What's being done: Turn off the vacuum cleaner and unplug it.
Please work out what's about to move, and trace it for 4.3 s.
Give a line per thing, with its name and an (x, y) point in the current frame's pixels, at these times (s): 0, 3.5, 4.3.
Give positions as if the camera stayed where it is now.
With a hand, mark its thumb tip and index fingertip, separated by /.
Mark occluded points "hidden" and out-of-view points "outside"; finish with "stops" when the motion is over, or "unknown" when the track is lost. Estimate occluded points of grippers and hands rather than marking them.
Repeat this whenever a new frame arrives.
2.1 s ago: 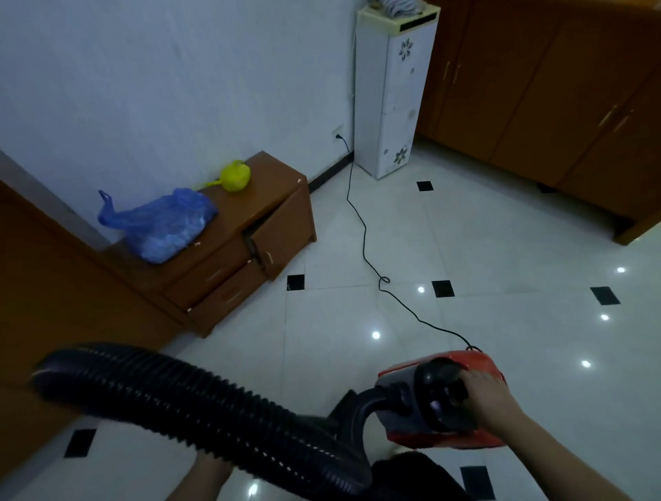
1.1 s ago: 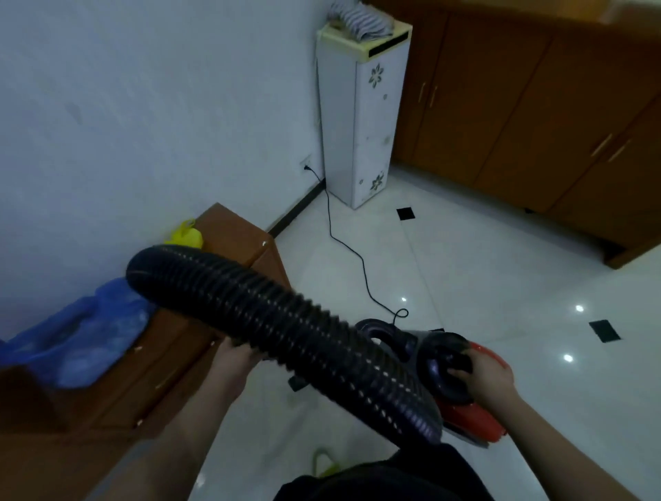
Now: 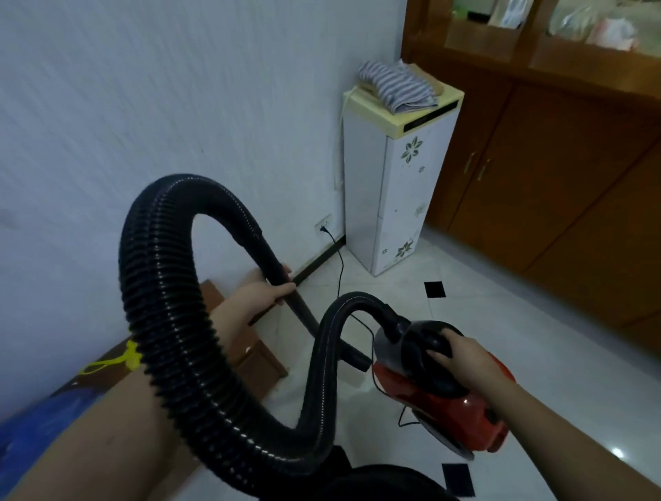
red and black vacuum cleaner: (439, 382) (329, 246) (353, 263)
black vacuum hose and wand: (258, 253) (301, 182) (288, 188)
left hand: (294, 286)/(290, 277) (271, 273)/(279, 267) (313, 203)/(313, 199)
right hand: (428, 351)/(436, 334) (314, 205)/(321, 209) (337, 261)/(336, 259)

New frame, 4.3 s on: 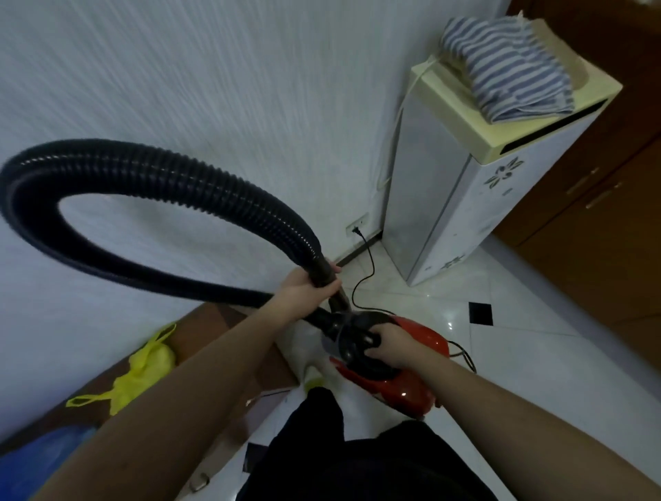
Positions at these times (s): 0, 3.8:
red and black vacuum cleaner: (387, 362) (341, 348)
black vacuum hose and wand: (305, 253) (285, 252)
black power cord with plug: (364, 279) (369, 300)
left hand: (339, 282)/(341, 274) (289, 252)/(277, 251)
right hand: (365, 353)/(364, 343) (374, 261)/(371, 262)

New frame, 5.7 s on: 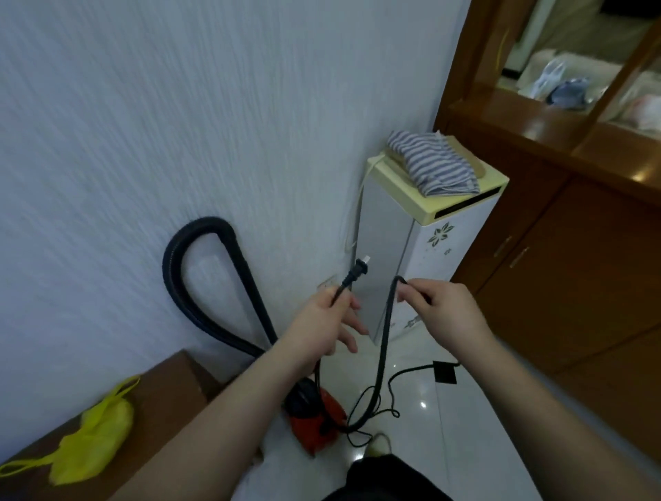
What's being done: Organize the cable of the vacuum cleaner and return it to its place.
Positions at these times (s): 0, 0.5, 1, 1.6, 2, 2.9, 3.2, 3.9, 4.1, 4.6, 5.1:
black power cord with plug: (381, 362) (344, 412) (279, 309) (247, 311) (239, 360) (256, 299) (287, 368) (276, 344) (251, 333) (264, 367) (323, 387)
left hand: (347, 289)/(356, 308) (346, 311)/(350, 324) (208, 250)/(250, 260) (234, 246)/(246, 266) (270, 292)/(250, 320) (254, 298)/(260, 332) (312, 337)/(322, 352) (278, 303)/(293, 336) (235, 292)/(245, 325) (274, 331)/(260, 357) (353, 394)/(344, 398)
right hand: (399, 281)/(401, 303) (372, 287)/(378, 297) (368, 333)/(369, 362) (316, 362)/(331, 390) (353, 348)/(370, 375) (376, 344)/(371, 370) (345, 341)/(343, 371) (305, 362)/(308, 331) (325, 394)/(325, 404) (368, 425)/(369, 429) (345, 380)/(352, 380)

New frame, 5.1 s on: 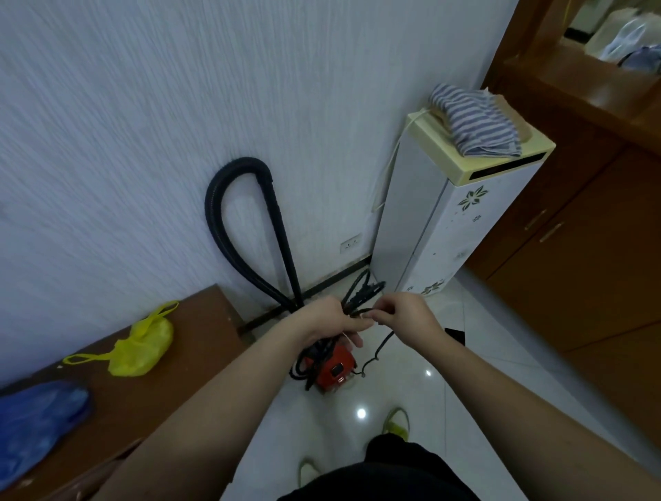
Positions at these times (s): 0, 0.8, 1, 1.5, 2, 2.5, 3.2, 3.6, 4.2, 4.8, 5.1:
black power cord with plug: (346, 315) (329, 306) (318, 301) (313, 285) (318, 297) (309, 342) (328, 340) (320, 338) (337, 331) (346, 330) (341, 333)
left hand: (374, 321)/(365, 326) (344, 274)/(344, 290) (332, 289)/(332, 301) (329, 276)/(328, 281) (319, 275)/(321, 283) (327, 321)/(324, 322) (340, 337)/(343, 328) (329, 338)/(331, 337) (321, 331)/(321, 329) (330, 328)/(338, 314) (331, 332)/(329, 330)
right hand: (366, 312)/(373, 314) (380, 304)/(384, 318) (361, 299)/(363, 306) (322, 300)/(325, 309) (358, 327)/(358, 333) (359, 339)/(356, 341) (359, 341)/(356, 340) (354, 325)/(344, 303) (350, 337)/(352, 337) (348, 338)/(347, 344) (349, 339)/(345, 342)

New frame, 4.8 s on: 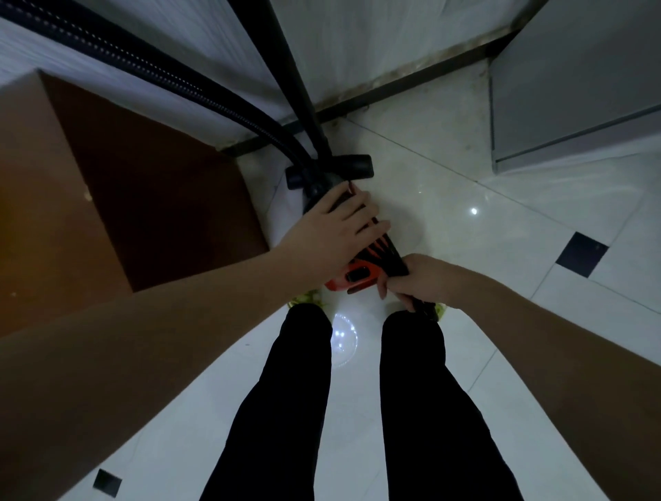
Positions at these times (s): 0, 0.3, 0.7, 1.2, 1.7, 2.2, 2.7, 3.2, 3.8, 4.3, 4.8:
red and black vacuum cleaner: (346, 248) (346, 248) (346, 248) (346, 248) (346, 248) (346, 248) (346, 248) (346, 248) (346, 248) (346, 248) (340, 235)
black power cord with plug: (390, 260) (378, 258) (358, 262) (373, 229) (365, 231) (345, 231) (305, 251) (314, 248) (334, 246) (331, 245) (320, 246)
left hand: (353, 255)/(382, 222) (355, 252)/(353, 242) (350, 267)/(332, 259) (303, 210)/(304, 206) (317, 237)/(317, 213) (301, 230)/(303, 208) (278, 260)/(275, 252) (295, 242)/(291, 244) (292, 249)/(303, 224) (296, 254)/(293, 237) (295, 153)/(281, 127)
right hand: (391, 285)/(383, 297) (391, 281)/(381, 283) (361, 271)/(359, 254) (358, 235)/(370, 254) (361, 234)/(366, 233) (348, 233)/(340, 209) (330, 236)/(339, 231) (325, 235)/(343, 217) (344, 244)/(338, 223) (323, 239)/(336, 237) (326, 228)/(320, 239)

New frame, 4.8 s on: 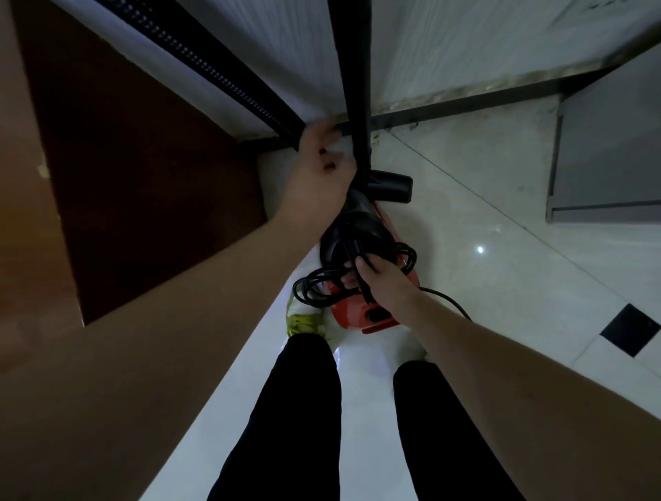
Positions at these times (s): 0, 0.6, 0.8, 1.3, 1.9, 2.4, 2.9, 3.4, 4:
red and black vacuum cleaner: (362, 263) (382, 283) (418, 313) outside hidden hidden hidden hidden hidden
black vacuum hose and wand: (354, 72) (342, 37) outside hidden hidden hidden hidden hidden hidden
black power cord with plug: (346, 279) (374, 307) (412, 350) hidden hidden hidden hidden hidden hidden
left hand: (348, 160)/(334, 123) (382, 61)/(358, 65) (399, 73)/(364, 89) unknown
right hand: (357, 258)/(347, 269) (372, 265)/(375, 304) (405, 301)/(417, 352) unknown

